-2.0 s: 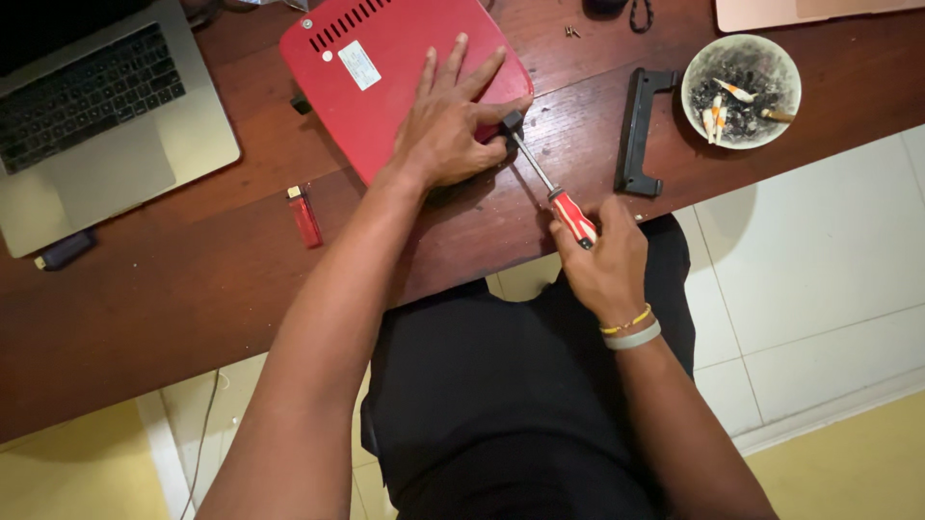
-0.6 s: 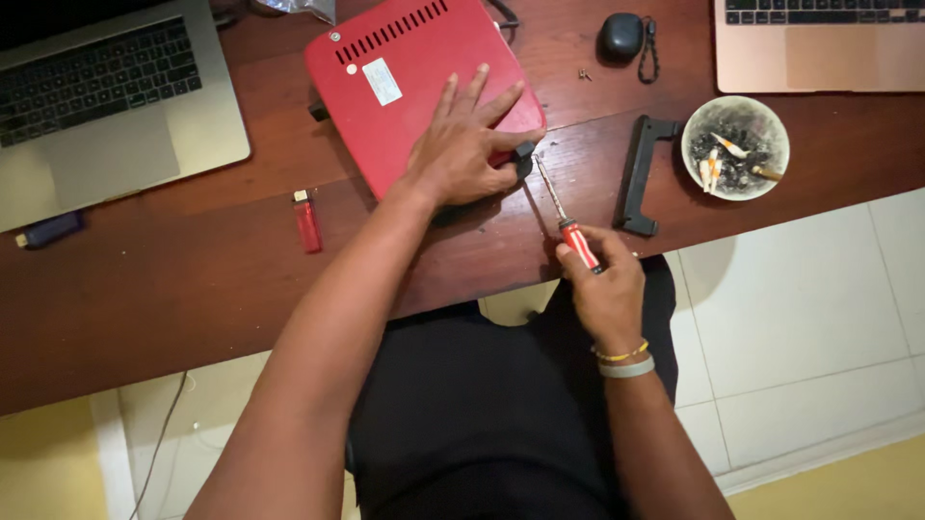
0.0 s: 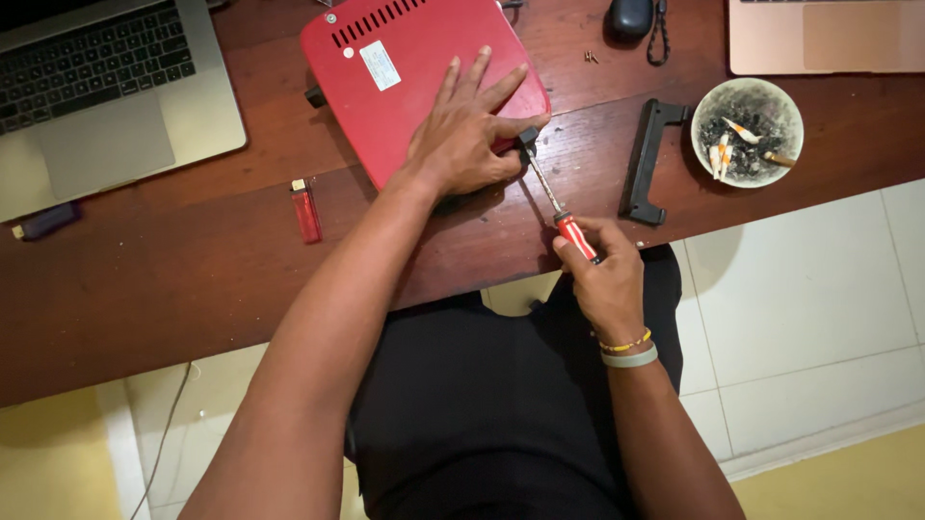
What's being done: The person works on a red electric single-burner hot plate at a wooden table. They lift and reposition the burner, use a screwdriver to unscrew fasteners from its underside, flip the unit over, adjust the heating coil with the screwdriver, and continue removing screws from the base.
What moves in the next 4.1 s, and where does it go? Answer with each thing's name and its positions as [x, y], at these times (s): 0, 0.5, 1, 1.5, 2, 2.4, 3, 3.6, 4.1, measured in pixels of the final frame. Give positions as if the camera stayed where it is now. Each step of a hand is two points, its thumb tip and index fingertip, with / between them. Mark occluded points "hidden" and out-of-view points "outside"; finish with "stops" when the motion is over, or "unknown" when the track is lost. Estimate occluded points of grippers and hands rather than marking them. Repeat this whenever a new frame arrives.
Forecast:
red and white handled screwdriver: [564, 220] [572, 214] [570, 216] [582, 211] [601, 193] [564, 141] [563, 136] [620, 43] [579, 113]
left hand: [516, 161]/[548, 121] [521, 161]/[547, 121] [522, 162]/[552, 120] [526, 161]/[559, 118] [525, 157]/[558, 118] [530, 156]/[558, 122] [523, 160]/[558, 122] [531, 167]/[560, 103] [502, 112]/[519, 57]
right hand: [559, 240]/[565, 222] [569, 235]/[580, 217] [571, 239]/[591, 230] [568, 220]/[595, 216] [566, 208]/[577, 218] [540, 155]/[552, 153] [544, 155]/[549, 167] [596, 48]/[615, 53] [530, 133]/[556, 141]

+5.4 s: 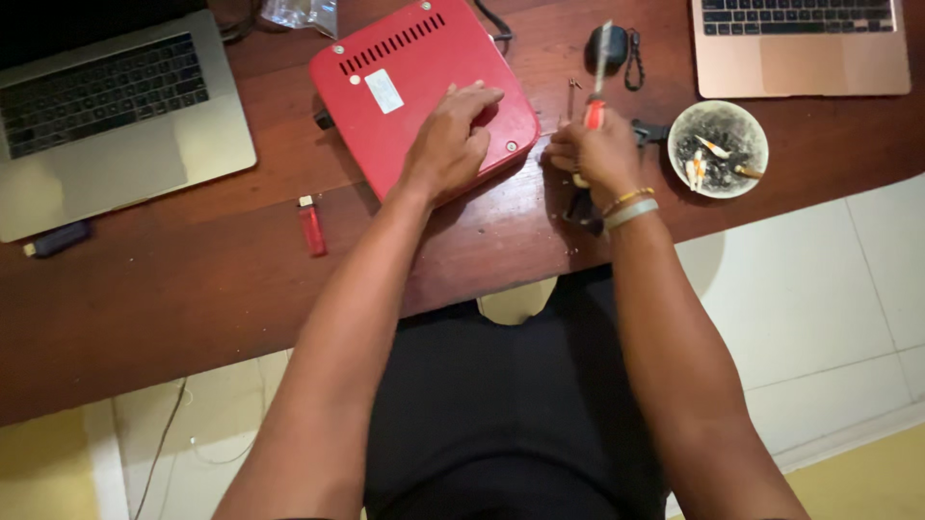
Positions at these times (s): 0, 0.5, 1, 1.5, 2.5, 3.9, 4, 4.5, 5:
red and white handled screwdriver: [597, 100] [598, 63] [602, 162] [610, 149] [599, 137] [574, 126] [570, 126] [566, 126] [545, 143]
black plastic handle bracket: [585, 195] [561, 180] stops
left hand: [478, 128]/[497, 91] [493, 131]/[508, 92] [531, 161]/[536, 111] [544, 162]/[546, 111] [538, 165]/[547, 127] [544, 167]/[550, 148] [543, 168]/[548, 148] [541, 167]/[548, 148] [543, 136]/[557, 109]
right hand: [560, 121]/[568, 123] [568, 76]/[570, 83] [613, 171]/[603, 160] [624, 157]/[617, 142] [621, 142]/[610, 135] [611, 107]/[619, 92] [605, 109]/[617, 92] [589, 117]/[605, 95] [550, 130]/[570, 104]

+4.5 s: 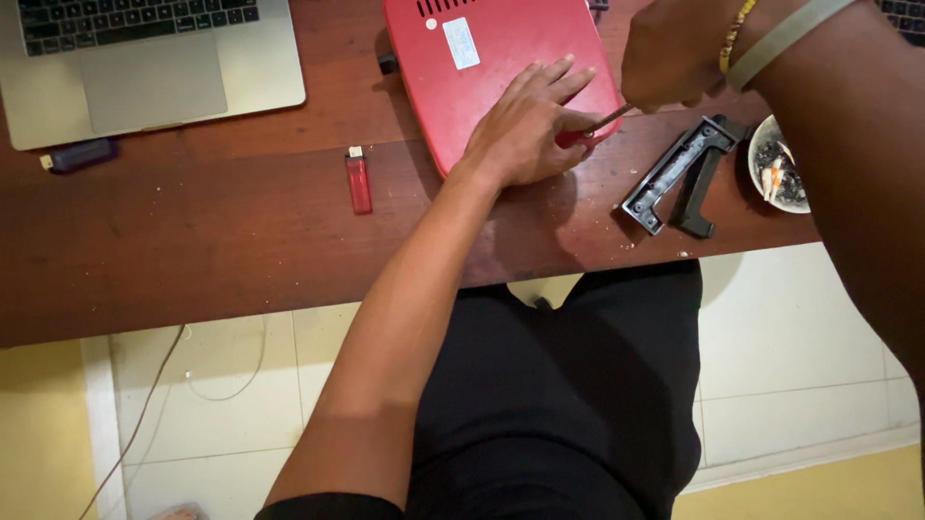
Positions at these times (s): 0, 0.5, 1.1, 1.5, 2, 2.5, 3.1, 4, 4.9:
red and white handled screwdriver: [624, 110] [598, 124] [613, 109] [627, 95] [654, 106] [615, 98] [618, 87] stops
left hand: [585, 149]/[595, 130] [598, 117]/[617, 89] [604, 125]/[600, 135] [609, 130]/[615, 126] [585, 129]/[616, 120] [580, 126]/[593, 118] [577, 117]/[590, 113] [566, 91]/[585, 96] [565, 87]/[585, 98]
right hand: [653, 103]/[673, 82] [608, 112]/[633, 86] [626, 91]/[639, 72] outside [744, 12]/[719, 53] [650, 12]/[635, 40] [657, 24]/[679, 25] [647, 49]/[672, 15] [635, 53]/[659, 16]

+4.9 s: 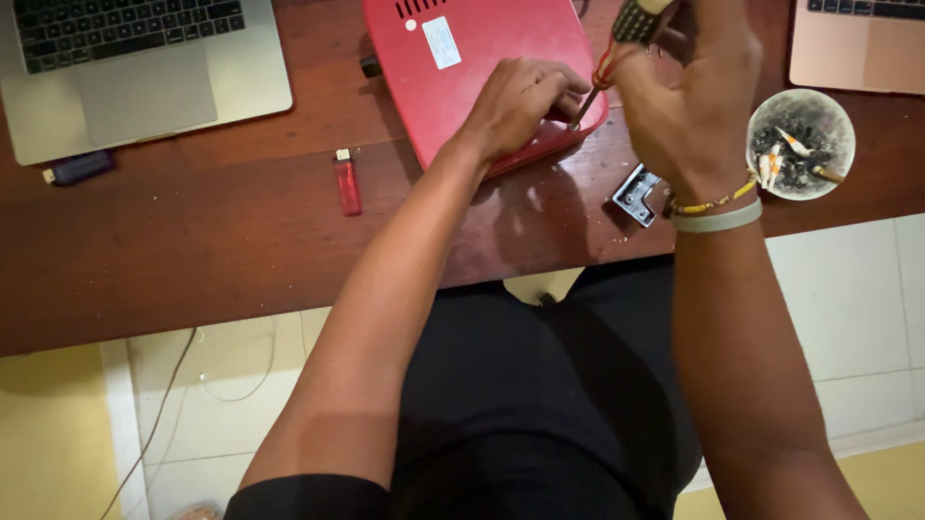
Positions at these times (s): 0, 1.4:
red and white handled screwdriver: [604, 72] [615, 205]
left hand: [560, 80]/[583, 90] [532, 131]/[535, 125]
right hand: [623, 42]/[646, 3] [694, 186]/[703, 161]

